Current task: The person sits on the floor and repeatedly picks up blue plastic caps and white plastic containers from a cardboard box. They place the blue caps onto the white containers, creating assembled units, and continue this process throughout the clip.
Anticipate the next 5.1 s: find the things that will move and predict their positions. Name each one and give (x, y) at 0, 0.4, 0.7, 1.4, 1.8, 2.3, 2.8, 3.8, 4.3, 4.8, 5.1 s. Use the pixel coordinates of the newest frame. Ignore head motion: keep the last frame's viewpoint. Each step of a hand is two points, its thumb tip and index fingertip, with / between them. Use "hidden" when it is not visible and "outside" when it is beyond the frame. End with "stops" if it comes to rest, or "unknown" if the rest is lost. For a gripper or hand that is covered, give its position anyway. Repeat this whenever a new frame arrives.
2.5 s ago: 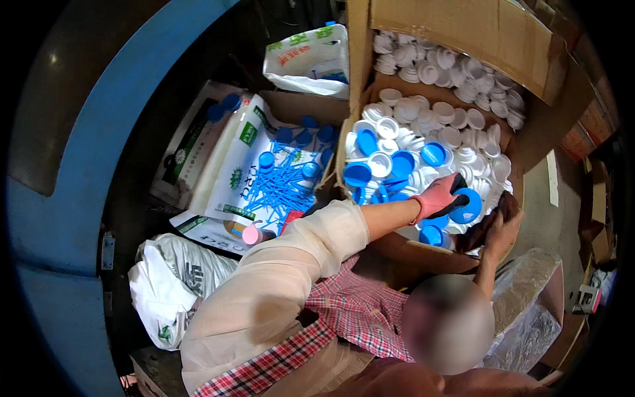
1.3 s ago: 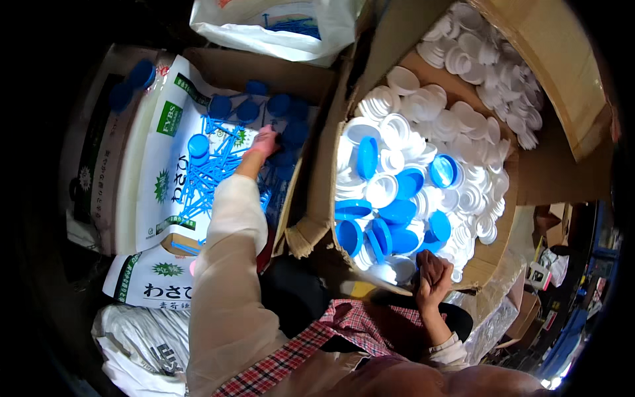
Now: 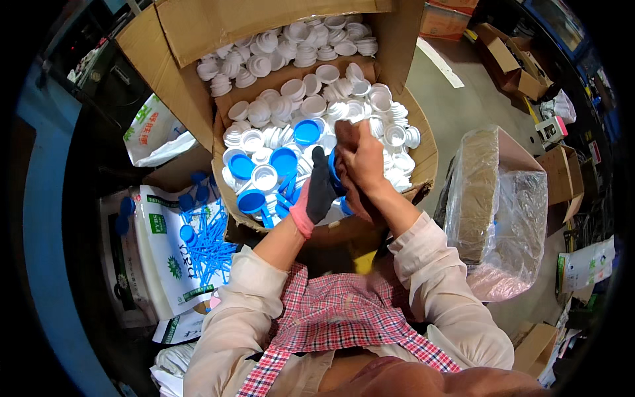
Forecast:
brown wiping cloth: (352, 169) (345, 151) (317, 164) (359, 162) (368, 163) (366, 150) (335, 209) (323, 200) (365, 179) (324, 168) (352, 150)
blue plastic cap: (334, 169) (307, 153) (314, 150) (338, 158) (334, 159) (347, 150) (345, 149) (345, 149) hidden hidden hidden
blue plastic cap: hidden hidden hidden hidden hidden hidden hidden (176, 196) (266, 151) (322, 146) (347, 173)
blue plastic cap: hidden hidden hidden hidden hidden hidden hidden (190, 189) (272, 156) (280, 191) (280, 191)
left hand: (322, 151)/(349, 151) (301, 152)/(294, 133) (287, 137)/(329, 136) (337, 169)/(329, 147) (321, 177)/(334, 162) (328, 174)/(305, 136) (226, 191)/(218, 190) (178, 196)/(177, 192) (264, 147)/(259, 138) (347, 169)/(351, 153) (341, 157)/(357, 159)
right hand: (338, 145)/(353, 131) (342, 142)/(350, 126) (314, 173)/(323, 153) (361, 124)/(364, 121) (367, 128)/(371, 124) (363, 126)/(359, 110) (336, 205)/(331, 195) (287, 216)/(285, 213) (357, 169)/(354, 161) (327, 178)/(323, 159) (347, 146)/(354, 132)

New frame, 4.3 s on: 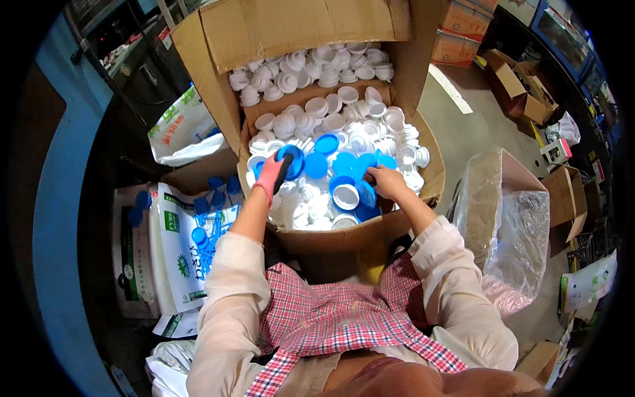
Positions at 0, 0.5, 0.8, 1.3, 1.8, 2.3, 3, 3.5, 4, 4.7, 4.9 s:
brown wiping cloth: (378, 194) (345, 176) (369, 164) (377, 180) (330, 169) (354, 186) (353, 189) (331, 226) (329, 225) (338, 204) (342, 191)
blue plastic cap: (290, 162) (342, 160) (363, 185) (347, 168) hidden hidden hidden hidden hidden hidden hidden
blue plastic cap: (297, 165) (303, 195) (303, 195) (302, 200) (346, 161) (337, 167) hidden hidden hidden hidden hidden
blue plastic cap: (198, 236) (198, 236) (198, 236) (198, 236) (198, 236) (198, 236) (198, 236) (198, 236) (208, 240) (272, 181) (289, 178)
blue plastic cap: hidden hidden hidden hidden hidden hidden hidden hidden (210, 242) (287, 193) (317, 197)
left hand: (290, 156)/(284, 149) (364, 180)/(368, 167) (360, 169)/(373, 172) (307, 192)/(293, 177) (352, 177)/(353, 166) (338, 163)/(354, 166) (242, 152)/(226, 145) (207, 239)/(204, 251) (201, 240)/(198, 243) (279, 179)/(269, 163) (280, 160)/(296, 159)
right hand: (372, 184)/(369, 176) (347, 186)/(345, 168) (365, 161)/(372, 148) (383, 157)/(382, 151) (337, 185)/(332, 173) (369, 187)/(363, 173) (361, 176)/(359, 173) (338, 220)/(339, 219) (334, 219)/(334, 217) (342, 188)/(340, 187) (336, 188)/(335, 175)

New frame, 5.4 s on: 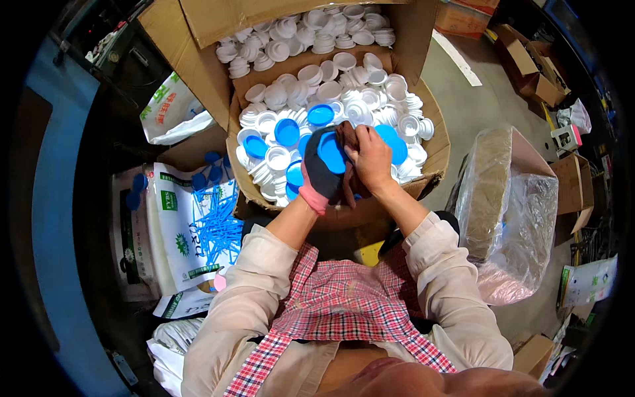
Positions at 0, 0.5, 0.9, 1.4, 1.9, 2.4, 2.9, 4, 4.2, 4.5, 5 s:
brown wiping cloth: (349, 159) (356, 155) (339, 160) (342, 177) (322, 192) (329, 196) (328, 191) (325, 146) (315, 166) (323, 167) (350, 165)
blue plastic cap: (331, 152) (338, 138) hidden hidden hidden hidden hidden hidden hidden hidden hidden
blue plastic cap: (298, 175) (298, 178) (316, 160) (329, 169) (318, 167) (318, 167) (318, 167) hidden hidden hidden hidden
blue plastic cap: hidden hidden hidden hidden (214, 161) (240, 163) (238, 159) (309, 137) (322, 148) (334, 144) (334, 135)
left hand: (342, 152)/(332, 130) (298, 161)/(289, 146) (307, 151)/(312, 138) (335, 167)/(330, 149) (198, 148)/(202, 148) (237, 162)/(239, 165) (243, 156)/(238, 162) (311, 142)/(317, 121) (296, 122)/(328, 127) (313, 143)/(334, 144) (302, 120)/(287, 109)
right hand: (344, 149)/(352, 139) (356, 145)/(361, 141) (342, 166)/(340, 149) (338, 156)/(338, 146) (330, 190)/(324, 179) (333, 204)/(327, 191) (331, 202)/(326, 188) (329, 158)/(327, 141) (321, 178)/(316, 165) (317, 166)/(313, 156) (350, 157)/(352, 148)

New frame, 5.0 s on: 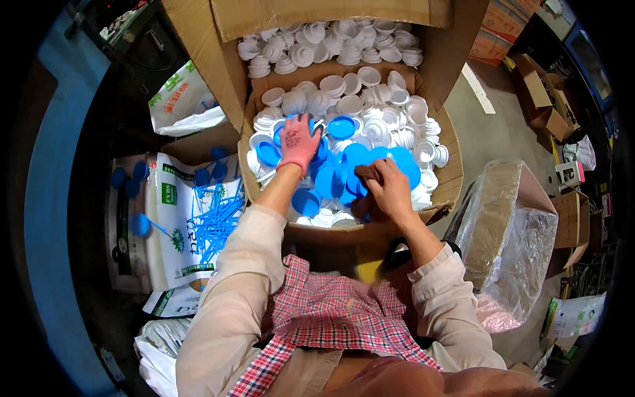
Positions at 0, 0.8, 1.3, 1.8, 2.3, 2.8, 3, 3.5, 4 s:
brown wiping cloth: (367, 189) (372, 177) (385, 182) (348, 188) (378, 188) (363, 172) (358, 177) (364, 188) (365, 196)
blue plastic cap: (301, 126) (356, 187) (364, 169) (359, 168) (353, 156) hidden hidden hidden hidden
blue plastic cap: (282, 135) (282, 135) (282, 135) (282, 135) (296, 134) (326, 158) (343, 164) (353, 178) (349, 162)
left hand: (322, 133)/(308, 119) (370, 199)/(363, 141) (360, 170)/(368, 155) (356, 165)/(369, 164) (307, 134)/(295, 122) (325, 144)/(327, 136) (343, 154)/(359, 151) (344, 149)/(369, 157) (302, 108)/(296, 93)
right hand: (368, 180)/(372, 171) (368, 172)/(376, 156) (397, 160)/(399, 149) (357, 187)/(348, 177) (381, 175)/(381, 163) (369, 177)/(366, 164) (359, 185)/(356, 179) (370, 177)/(368, 163) (371, 187)/(367, 175)

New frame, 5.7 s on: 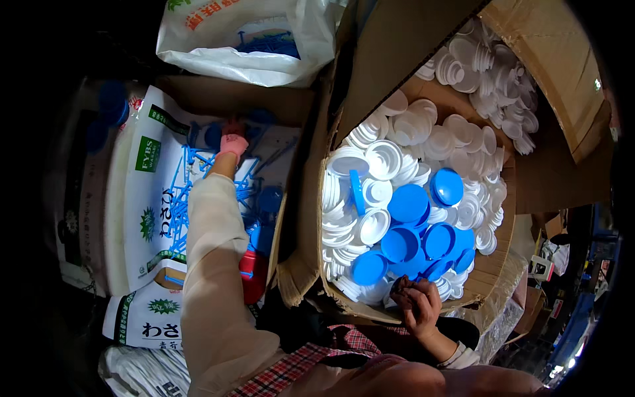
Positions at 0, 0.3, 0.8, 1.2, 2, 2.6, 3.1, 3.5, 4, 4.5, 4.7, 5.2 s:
brown wiping cloth: (404, 292) (404, 288) (402, 289) (468, 303) (473, 295) (446, 275) (472, 281) (468, 309) (434, 311) (456, 271) (419, 287) (413, 292)
blue plastic cap: (234, 129) (247, 127) (335, 199) (431, 237) (438, 260) (427, 225) (426, 220) (450, 244) (458, 254) (449, 238) hidden hidden
blue plastic cap: (260, 118) (263, 124) (367, 191) (464, 258) (464, 274) (457, 228) (480, 225) (480, 225) hidden hidden hidden hidden
left hand: (246, 134)/(248, 123) (261, 124)/(259, 118) (324, 205)/(324, 176) (455, 284)/(481, 269) (474, 291)/(479, 273) (428, 184)/(413, 152) (457, 248)/(470, 227) (479, 260)/(493, 275) (473, 271)/(490, 252) (220, 131)/(208, 117) (264, 200)/(259, 187) (278, 219)/(270, 191)
right hand: (404, 300)/(408, 291) (403, 299)/(408, 290) (400, 298)/(405, 289) (463, 303)/(481, 301) (483, 286)/(493, 279) (469, 253)/(467, 240) (465, 286)/(482, 280) (472, 299)/(483, 296) (492, 280)/(478, 254) (492, 247)/(488, 240) (414, 288)/(425, 285) (400, 297)/(413, 296)

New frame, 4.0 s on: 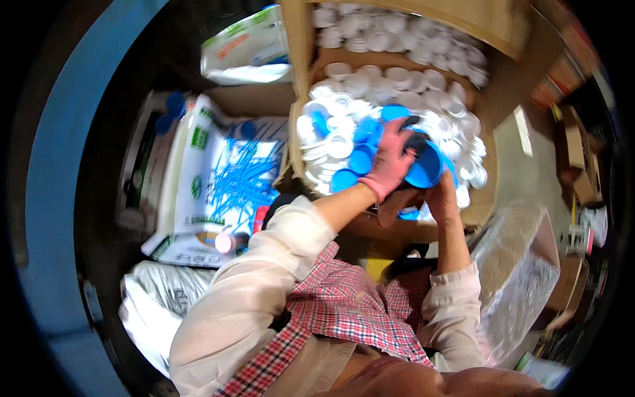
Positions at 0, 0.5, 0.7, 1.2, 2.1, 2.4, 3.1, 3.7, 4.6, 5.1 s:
brown wiping cloth: (399, 204) (424, 179) (391, 195) (382, 196) (383, 173) (399, 168) (422, 183) (398, 190) (402, 168) (406, 199)
blue plastic cap: (423, 165) (407, 151) hidden hidden hidden hidden hidden hidden hidden hidden
blue plastic cap: hidden (282, 167) (282, 167) (288, 166) (339, 106) (406, 148) (419, 154) (401, 147) (424, 159) (423, 167)
left hand: (413, 153)/(419, 133) (241, 102)/(235, 99) (283, 167)/(279, 160) (296, 185)/(289, 165) (341, 103)/(350, 97) (406, 156)/(408, 144) (407, 147)/(415, 133) (378, 149)/(386, 118) (398, 145)/(420, 153) (410, 154)/(413, 133)
right hand: (441, 162)/(426, 150) (443, 145)/(444, 145) (386, 196)/(396, 193) (374, 203)/(383, 199) (386, 172)/(390, 160) (392, 175)/(393, 165) (436, 157)/(432, 148) (400, 145)/(409, 144) (398, 176)/(399, 166) (422, 161)/(418, 155)

